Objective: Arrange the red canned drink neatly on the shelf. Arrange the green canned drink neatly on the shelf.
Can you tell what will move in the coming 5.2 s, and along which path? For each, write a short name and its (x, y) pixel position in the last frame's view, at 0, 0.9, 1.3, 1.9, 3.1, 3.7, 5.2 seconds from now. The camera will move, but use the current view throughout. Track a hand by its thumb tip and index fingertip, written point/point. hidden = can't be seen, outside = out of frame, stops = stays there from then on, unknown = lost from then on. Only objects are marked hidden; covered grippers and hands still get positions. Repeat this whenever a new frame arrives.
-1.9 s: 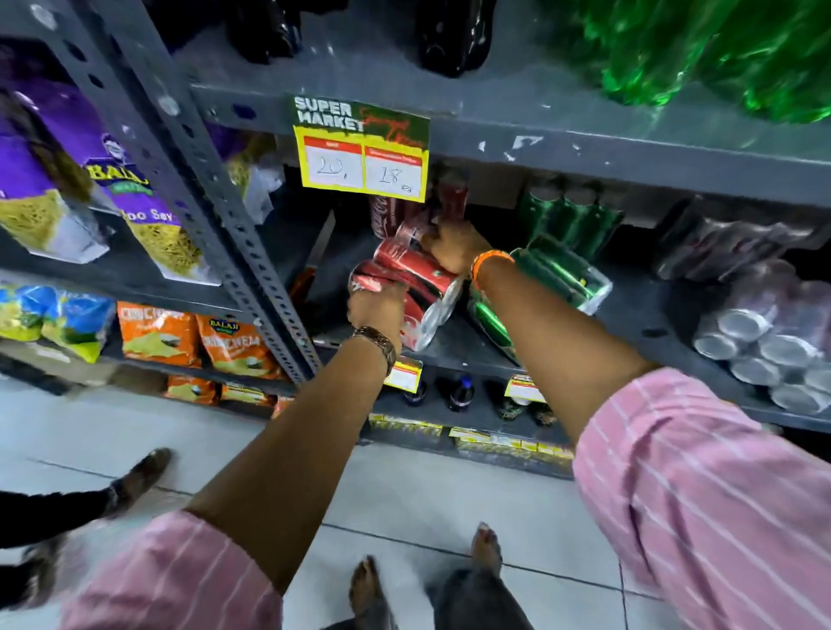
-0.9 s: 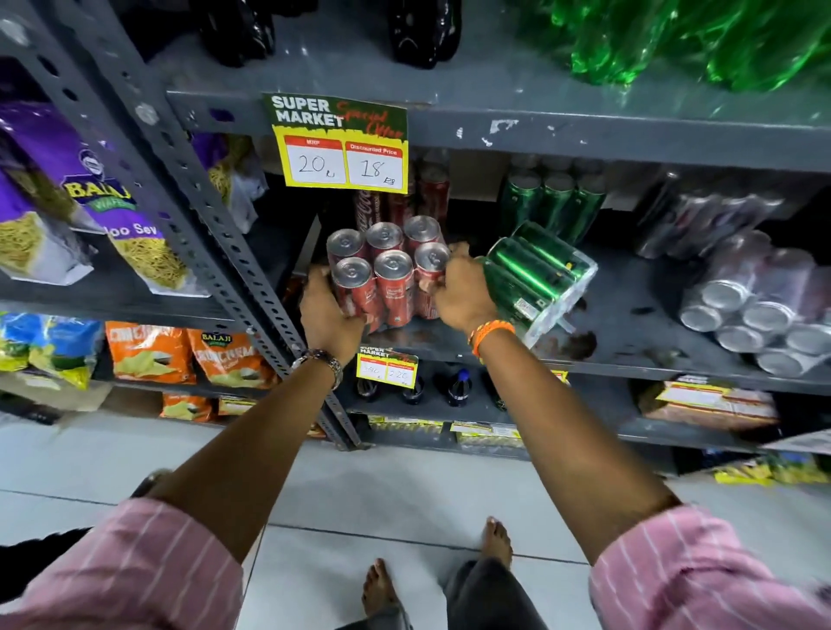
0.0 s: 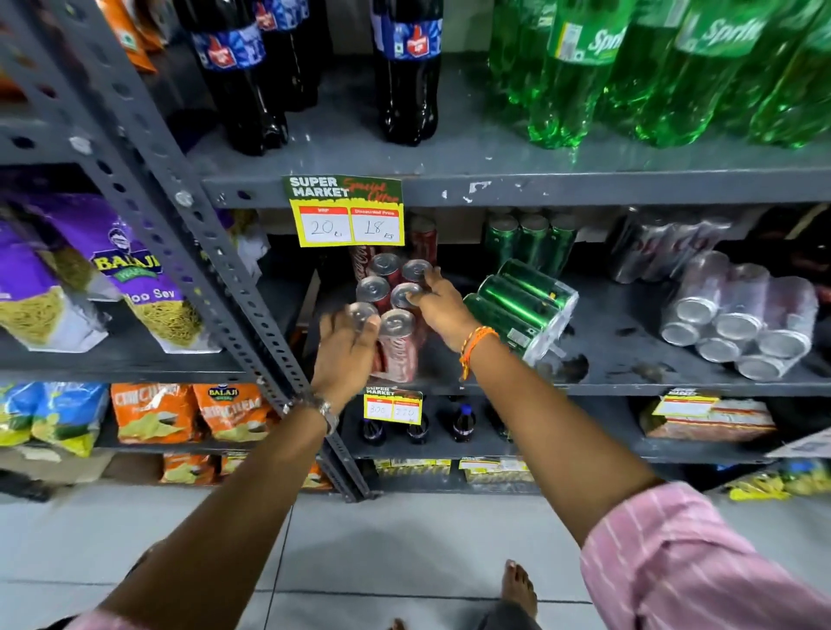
red cola can six-pack: (392, 316) (409, 315) (391, 320) (375, 318) (353, 326) stops
green soda can six-pack: (522, 309) (522, 309) (522, 309) (515, 324) (550, 297) (557, 310) (546, 329)
left hand: (371, 319)/(363, 314) (377, 261)/(377, 273) (357, 309)/(351, 315) (448, 316)/(446, 299) (543, 325)/(511, 305) (551, 298)/(500, 278) (557, 273)/(537, 278)
right hand: (407, 297)/(418, 274) (446, 307)/(443, 289) (428, 292)/(425, 279) (500, 262)/(500, 256) (586, 289)/(588, 279) (600, 317)/(631, 300) (602, 329)/(610, 319)

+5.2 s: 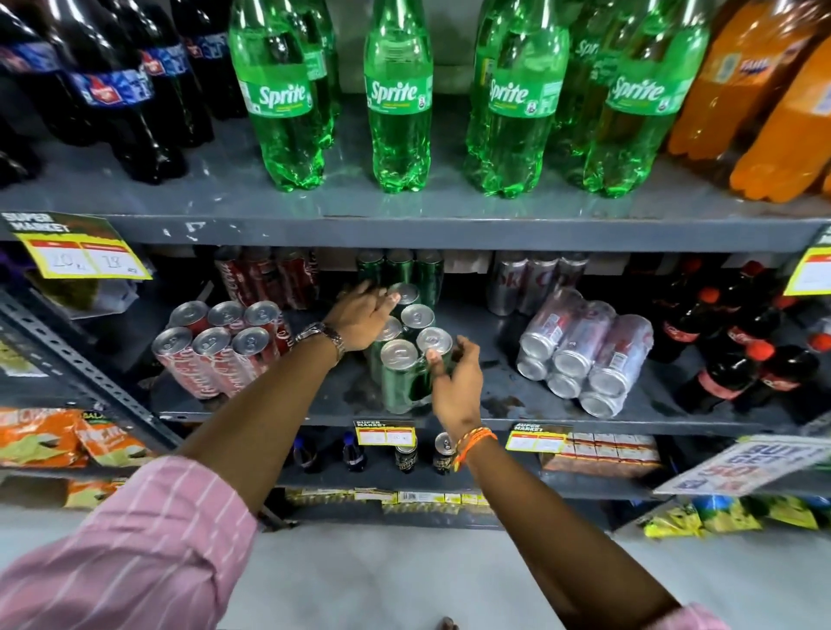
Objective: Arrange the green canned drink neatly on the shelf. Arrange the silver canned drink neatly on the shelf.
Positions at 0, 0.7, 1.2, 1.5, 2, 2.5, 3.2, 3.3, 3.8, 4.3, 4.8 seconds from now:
green soda can six-pack: (409, 348) (393, 335) (398, 334) (377, 331) stops
silver diet cola can six-pack: (584, 351) (584, 351) (584, 351) (584, 351) (590, 340) (584, 332) (573, 335) (576, 334) stops
left hand: (392, 294)/(388, 298) (340, 306)/(340, 313) (359, 296)/(350, 284) (476, 296)/(464, 276) (588, 302)/(564, 307) (566, 314)/(552, 306) (542, 361)/(522, 325) (554, 349)/(524, 307) (554, 290)/(545, 285) (566, 297)/(556, 315) (610, 290)/(595, 289)
right hand: (432, 351)/(450, 340) (438, 303)/(431, 300) (457, 301)/(454, 296) (577, 311)/(582, 295) (626, 325)/(627, 343) (624, 316)/(642, 337) (600, 364)/(627, 347) (605, 366)/(643, 343) (609, 352)/(645, 345) (633, 313)/(633, 305) (583, 354)/(606, 351)

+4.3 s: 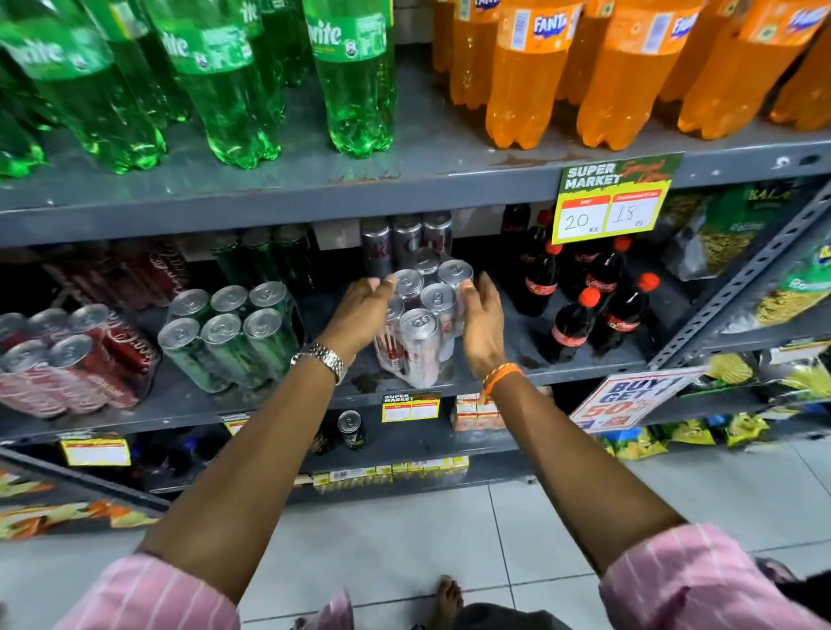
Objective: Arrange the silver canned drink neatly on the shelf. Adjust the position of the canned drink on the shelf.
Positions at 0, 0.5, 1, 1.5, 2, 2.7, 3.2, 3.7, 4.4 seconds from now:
green soda can six-pack: (234, 335) (234, 335) (234, 335) (234, 335) (234, 335) (234, 335) (239, 335) (253, 334) (259, 339)
left hand: (392, 277)/(396, 296) (446, 264)/(441, 264) (376, 268)/(371, 287) (384, 357)/(362, 330) (402, 356)/(379, 328) (394, 361)/(369, 333) (221, 369)/(171, 342) (208, 363)/(188, 344) (219, 373)/(199, 350)
right hand: (462, 285)/(474, 275) (410, 334)/(438, 327) (475, 295)/(463, 290) (460, 321)/(468, 310) (452, 344)/(464, 333) (451, 344)/(478, 319) (277, 377)/(283, 333) (276, 355)/(292, 335) (284, 364)/(302, 341)

